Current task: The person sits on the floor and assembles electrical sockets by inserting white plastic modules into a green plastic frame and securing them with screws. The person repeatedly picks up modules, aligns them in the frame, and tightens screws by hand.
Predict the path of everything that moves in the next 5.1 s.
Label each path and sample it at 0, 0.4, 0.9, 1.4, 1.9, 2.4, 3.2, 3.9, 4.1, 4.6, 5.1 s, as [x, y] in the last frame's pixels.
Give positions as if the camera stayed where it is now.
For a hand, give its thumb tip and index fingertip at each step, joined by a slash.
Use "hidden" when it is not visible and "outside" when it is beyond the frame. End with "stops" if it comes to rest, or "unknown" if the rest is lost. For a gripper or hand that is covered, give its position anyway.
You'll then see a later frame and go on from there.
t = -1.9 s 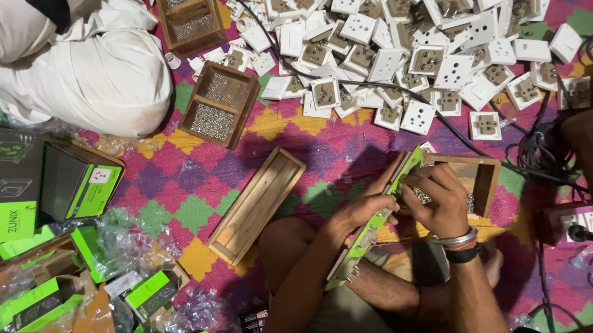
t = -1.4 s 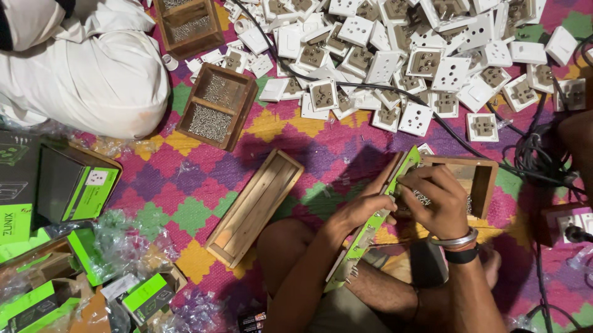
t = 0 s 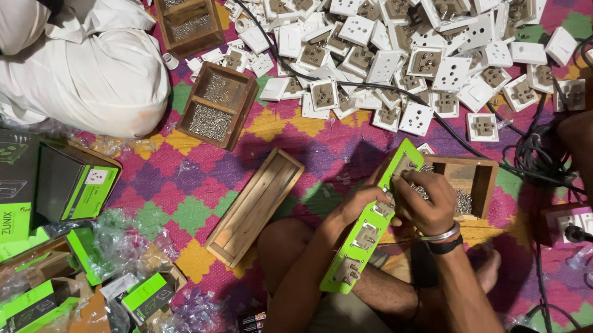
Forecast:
green frame with white socket modules: [372, 216] [371, 216] [372, 217] [384, 221] [390, 219] [383, 217] [382, 215] [376, 213] [374, 207] [376, 214] [379, 213]
left hand: [387, 197]/[397, 159] [385, 197]/[397, 161] [387, 199]/[395, 157] [405, 223]/[419, 167] [405, 227]/[411, 193] [395, 217]/[400, 183] [395, 214]/[402, 178] [390, 199]/[397, 165] [384, 198]/[390, 166] [390, 205]/[399, 172] [392, 207]/[401, 176]
right hand: [397, 193]/[398, 179] [399, 200]/[394, 180] [412, 181]/[416, 176] [445, 156]/[448, 152] [461, 156]/[466, 154] [428, 189]/[432, 183] [418, 188]/[418, 182] [412, 175]/[416, 166] [404, 174]/[410, 168] [422, 166]/[429, 161] [417, 176]/[428, 172]

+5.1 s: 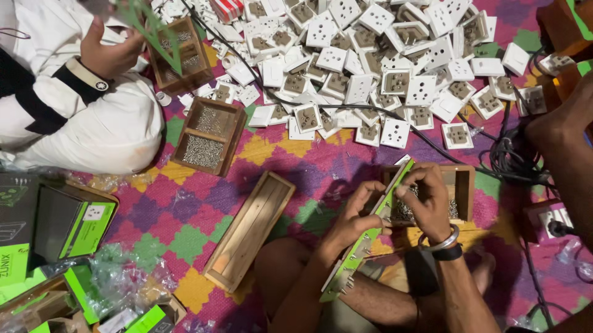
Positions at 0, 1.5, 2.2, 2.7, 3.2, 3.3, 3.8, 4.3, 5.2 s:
green frame with white socket modules: [368, 229] [358, 189] [355, 205] [356, 210] [356, 211] [355, 211] [346, 189] [339, 193] [352, 204]
left hand: [379, 223]/[384, 192] [379, 208]/[368, 154] [369, 223]/[376, 172] [367, 225]/[380, 177] [364, 221]/[381, 179] [366, 225]/[382, 180] [365, 207]/[352, 156] [364, 205]/[350, 151] [372, 220]/[369, 169]
right hand: [399, 191]/[409, 186] [401, 206]/[407, 197] [435, 186]/[435, 179] [426, 191]/[426, 186] [423, 190]/[421, 187] [421, 188]/[425, 183] [402, 206]/[406, 202] [394, 197]/[401, 196] [397, 187]/[397, 183]

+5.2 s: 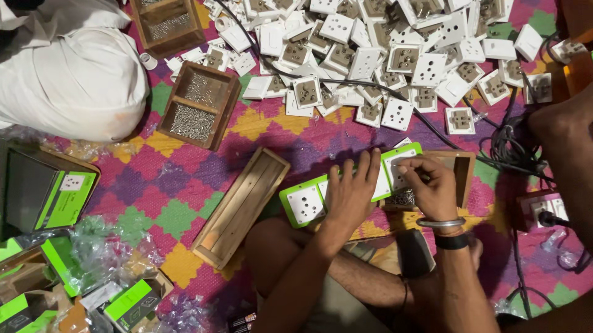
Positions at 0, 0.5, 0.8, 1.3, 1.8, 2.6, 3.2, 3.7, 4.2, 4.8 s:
green frame with white socket modules: [353, 185] [357, 184] [358, 183] [384, 184] [385, 198] [350, 191] [353, 199] [363, 208] stops
left hand: [373, 202]/[374, 148] [374, 200]/[381, 150] [386, 198]/[372, 145] [406, 209]/[408, 133] [419, 211]/[404, 136] [343, 168]/[385, 160] [340, 170]/[387, 160] [357, 185]/[401, 193] [360, 186]/[400, 179] [353, 174]/[403, 173]
right hand: [402, 169]/[402, 164] [400, 166]/[430, 144] [426, 155]/[434, 144] [442, 141]/[432, 134] [438, 135]/[425, 138] [427, 187]/[433, 182] [429, 194]/[431, 186] [432, 163]/[438, 160] [426, 162]/[436, 163] [417, 163]/[419, 153]

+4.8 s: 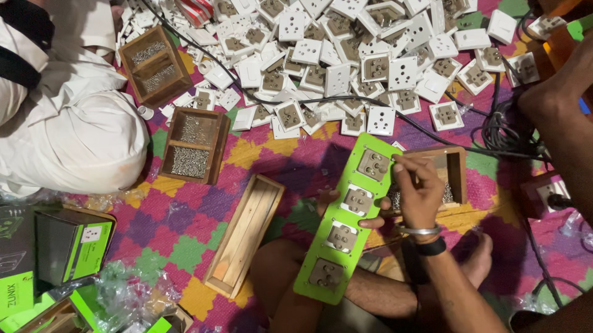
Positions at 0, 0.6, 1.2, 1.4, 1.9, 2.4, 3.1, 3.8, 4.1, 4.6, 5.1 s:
left hand: [334, 189]/[380, 182] [327, 188]/[374, 185] [331, 197]/[376, 190] [334, 198]/[379, 190] [334, 197]/[380, 189] [331, 198]/[378, 187] [328, 200]/[376, 190] [334, 195]/[381, 181] [346, 193]/[390, 189] [337, 191]/[380, 185] [342, 189]/[381, 179]
right hand: [398, 169]/[398, 159] [388, 176]/[388, 157] [392, 165]/[395, 160] [393, 165]/[395, 160] [395, 166]/[396, 160] [393, 173]/[398, 164] [395, 178]/[399, 163] [413, 158]/[404, 164] [416, 159]/[408, 166] [433, 198]/[437, 192] [427, 198]/[430, 189]

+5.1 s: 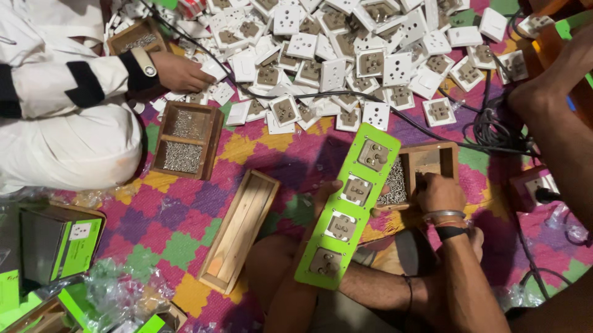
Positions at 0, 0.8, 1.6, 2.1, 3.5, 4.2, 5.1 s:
green frame with white socket modules: [348, 207] [350, 209] [350, 209] [344, 207] [333, 180] [350, 190] [335, 185]
left hand: [336, 182]/[375, 172] [342, 185]/[374, 177] [339, 182]/[367, 179] [328, 179]/[366, 173] [347, 194]/[320, 153] [361, 211]/[349, 163] [350, 204]/[325, 157]
right hand: [420, 191]/[424, 182] [392, 177]/[388, 177] [384, 174]/[384, 175] [393, 181]/[384, 171] [390, 189]/[391, 183] [382, 167]/[381, 166] [387, 183]/[391, 178]

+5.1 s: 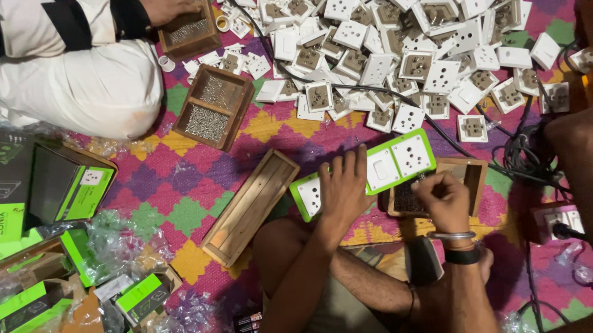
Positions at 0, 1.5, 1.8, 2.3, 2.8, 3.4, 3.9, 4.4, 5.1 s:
green frame with white socket modules: [363, 175] [383, 186] [376, 179] [406, 186] [408, 192] [380, 176] [390, 177] [394, 184] [398, 185]
left hand: [373, 197]/[360, 145] [392, 213]/[396, 159] [395, 200]/[384, 148] [415, 218]/[407, 153] [422, 227]/[414, 154] [360, 182]/[401, 171] [357, 179]/[407, 177] [366, 186]/[408, 180] [370, 189]/[415, 191]
right hand: [416, 184]/[421, 179] [398, 176]/[398, 159] [417, 160]/[432, 148] [446, 161]/[440, 170] [450, 157]/[441, 167] [445, 177]/[450, 183] [433, 201]/[447, 200] [446, 189]/[449, 191] [437, 175]/[430, 176]

